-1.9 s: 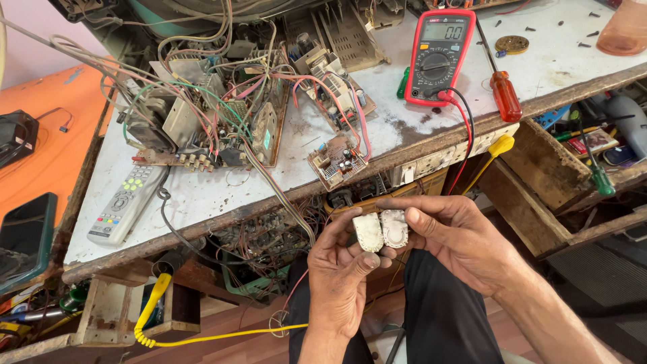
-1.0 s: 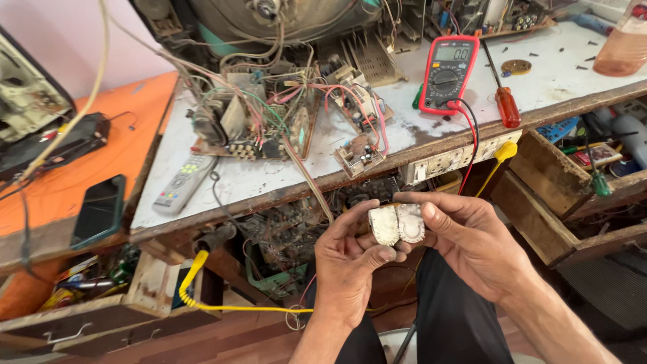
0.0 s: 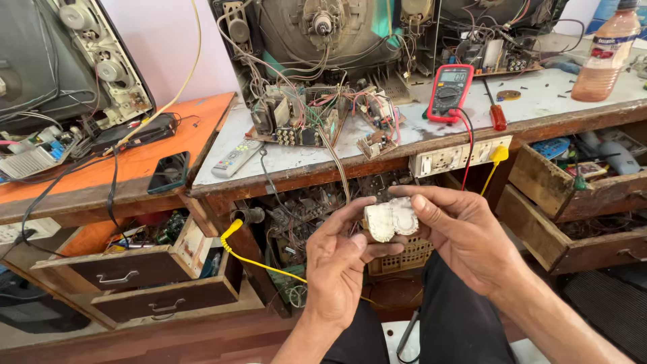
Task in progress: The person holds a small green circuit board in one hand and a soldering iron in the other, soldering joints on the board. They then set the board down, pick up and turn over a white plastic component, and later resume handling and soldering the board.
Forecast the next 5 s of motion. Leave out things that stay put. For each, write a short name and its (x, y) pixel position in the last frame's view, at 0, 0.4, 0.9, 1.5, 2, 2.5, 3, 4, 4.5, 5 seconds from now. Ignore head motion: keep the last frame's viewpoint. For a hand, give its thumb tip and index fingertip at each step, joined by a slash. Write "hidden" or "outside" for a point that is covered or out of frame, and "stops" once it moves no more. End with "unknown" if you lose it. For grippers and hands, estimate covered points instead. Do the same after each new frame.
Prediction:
white plastic CRT socket: (379, 221) (375, 224) (374, 224) (374, 224) (374, 223) (372, 223) (368, 224) (363, 226) stops
white plastic CRT socket: (403, 216) (400, 219) (400, 218) (400, 218) (399, 219) (397, 220) (393, 222) (389, 226) stops
left hand: (361, 236)/(373, 200) (361, 228)/(372, 204) (362, 234)/(370, 203) (371, 244)/(369, 202) (379, 246)/(369, 201) (384, 247)/(368, 201) (385, 248)/(365, 203) (372, 240)/(362, 205) (373, 243)/(360, 207) (382, 248)/(361, 206)
right hand: (421, 201)/(399, 194) (415, 204)/(393, 195) (416, 203)/(392, 196) (416, 203)/(391, 196) (416, 204)/(390, 196) (414, 204)/(388, 197) (409, 208)/(386, 199) (406, 211)/(381, 202) stops

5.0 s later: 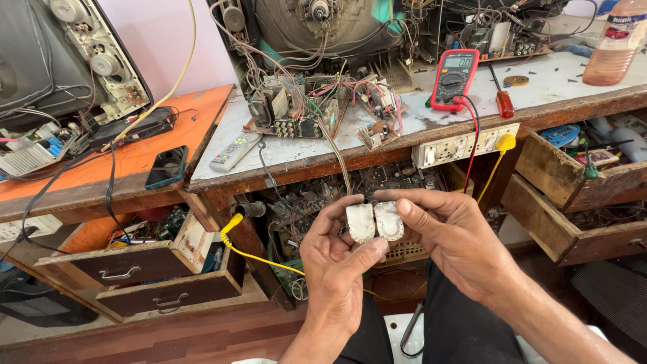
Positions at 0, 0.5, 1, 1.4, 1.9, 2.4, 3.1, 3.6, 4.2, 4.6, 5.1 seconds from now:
white plastic CRT socket: (361, 222) (333, 241) (331, 239) (330, 239) (329, 238) (328, 238) (329, 237) (315, 229) (324, 207) (331, 202) (336, 204)
white plastic CRT socket: (388, 220) (386, 218) (382, 213) (382, 213) (381, 212) (381, 213) (381, 213) (382, 205) (397, 189) (394, 194) (392, 196)
left hand: (383, 243)/(361, 198) (372, 227)/(361, 198) (369, 220)/(369, 206) (369, 220)/(368, 206) (366, 219)/(367, 205) (366, 220)/(366, 206) (366, 218)/(367, 206) (342, 213)/(338, 199) (347, 209)/(326, 190) (353, 214)/(329, 178) (358, 217)/(334, 180)
right hand: (406, 206)/(381, 197) (406, 204)/(380, 194) (390, 242)/(373, 185) (392, 236)/(375, 186) (395, 234)/(375, 185) (401, 227)/(377, 188) (404, 221)/(378, 188) (392, 228)/(380, 180) (402, 210)/(398, 172) (399, 216)/(395, 174) (398, 220)/(394, 176)

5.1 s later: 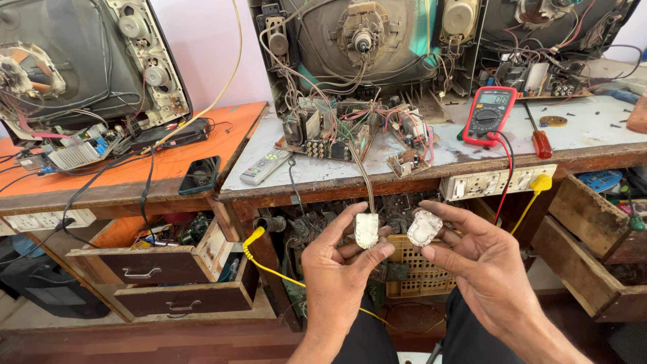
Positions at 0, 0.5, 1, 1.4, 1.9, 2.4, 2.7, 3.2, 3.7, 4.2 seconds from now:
white plastic CRT socket: (366, 230) (369, 232) (367, 234) (375, 237) (356, 224) (320, 169) (322, 165) (325, 160) stops
white plastic CRT socket: (424, 227) (423, 229) (420, 232) (413, 232) (416, 229) (450, 209) (465, 221) (473, 239) (461, 198) (473, 190)
left hand: (388, 245)/(365, 205) (389, 249)/(365, 205) (392, 250)/(368, 209) (398, 254)/(377, 211) (373, 237)/(353, 209) (330, 175)/(315, 154) (334, 169)/(311, 147) (417, 179)/(389, 146) (399, 179)/(389, 143) (405, 158)/(396, 152)
right hand: (428, 252)/(426, 207) (426, 255)/(423, 207) (422, 255)/(418, 209) (418, 256)/(414, 212) (423, 252)/(417, 212) (457, 229)/(457, 198) (474, 237)/(473, 209) (480, 250)/(477, 226) (465, 208)/(467, 186) (480, 200)/(482, 179)

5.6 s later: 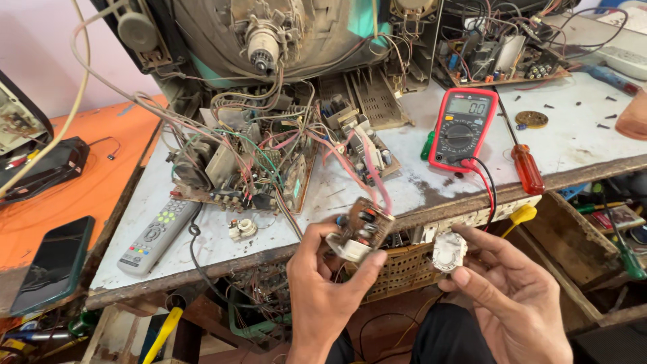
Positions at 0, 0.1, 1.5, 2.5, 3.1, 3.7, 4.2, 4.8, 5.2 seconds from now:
white plastic CRT socket: (449, 251) (444, 252) (382, 213) (371, 213) (366, 211) (366, 207) (365, 208) (364, 215) (363, 215)
left hand: (379, 253)/(349, 229) (381, 257)/(347, 232) (371, 269)/(354, 236) (383, 271)/(350, 227) (383, 267)/(346, 225) (383, 272)/(354, 239) (382, 271)/(350, 237) stops
right hand: (465, 273)/(462, 230) (459, 273)/(456, 231) (394, 222)/(382, 195) (383, 211)/(362, 190) (374, 212)/(358, 187) (374, 219)/(367, 192) (372, 217)/(369, 192) (364, 215)/(364, 194) (365, 211)/(362, 196)

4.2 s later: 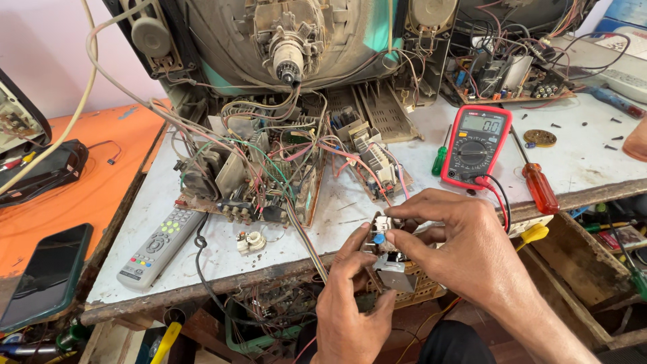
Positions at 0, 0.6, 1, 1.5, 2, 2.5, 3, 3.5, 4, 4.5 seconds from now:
white plastic CRT socket: (383, 224) (381, 232) (380, 232) (377, 232) (359, 229) (367, 235) (360, 240) (361, 237) hidden hidden
small green and brown circuit board: (384, 253) (377, 259) (376, 258) (374, 257) (368, 253) (374, 252) (372, 255) (379, 251) (386, 262) (392, 267)
left hand: (398, 290)/(368, 255) (398, 291)/(360, 248) (398, 288)/(354, 243) (397, 289)/(351, 234) (376, 281)/(346, 236) (370, 290)/(337, 220) (366, 251)/(357, 225) (362, 251)/(346, 227) (358, 264)/(354, 231) (356, 268)/(362, 239)
right hand: (391, 235)/(387, 209) (383, 232)/(381, 210) (382, 228)/(378, 212) (376, 231)/(381, 213) (412, 206)/(412, 179) (386, 261)/(396, 230) (380, 267)/(388, 234) (378, 270)/(389, 233) (374, 292)/(422, 230) (383, 287)/(408, 230)

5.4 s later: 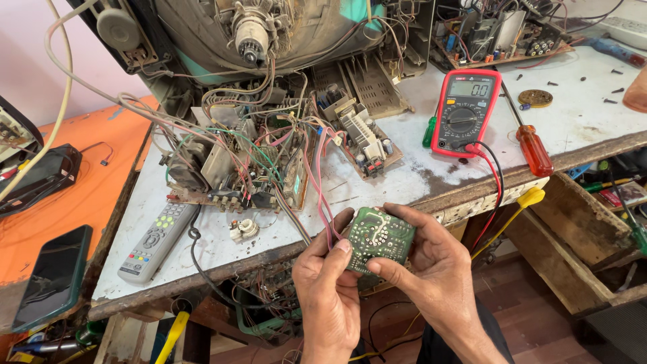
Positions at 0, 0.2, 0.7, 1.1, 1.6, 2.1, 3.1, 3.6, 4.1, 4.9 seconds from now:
white plastic CRT socket: hidden hidden hidden hidden (364, 217) (366, 219) (356, 224) (360, 218) (357, 220) (353, 223)
small green and brown circuit board: (378, 242) (378, 242) (376, 242) (376, 242) (376, 239) (359, 238) (370, 239) (373, 248) stops
left hand: (341, 243)/(348, 216) (341, 242)/(349, 215) (342, 241)/(348, 218) (350, 243)/(349, 216) (357, 246)/(348, 213) (366, 252)/(353, 215) (340, 241)/(342, 215) (347, 239)/(346, 220) (342, 237)/(347, 224) (348, 233)/(347, 216)
right hand: (371, 265)/(389, 207) (371, 265)/(389, 207) (373, 259)/(385, 210) (375, 259)/(382, 210) (376, 255)/(380, 217) (369, 244)/(371, 212) (368, 243)/(367, 217) (374, 237)/(368, 218) (373, 233)/(367, 222) (362, 245)/(364, 224)

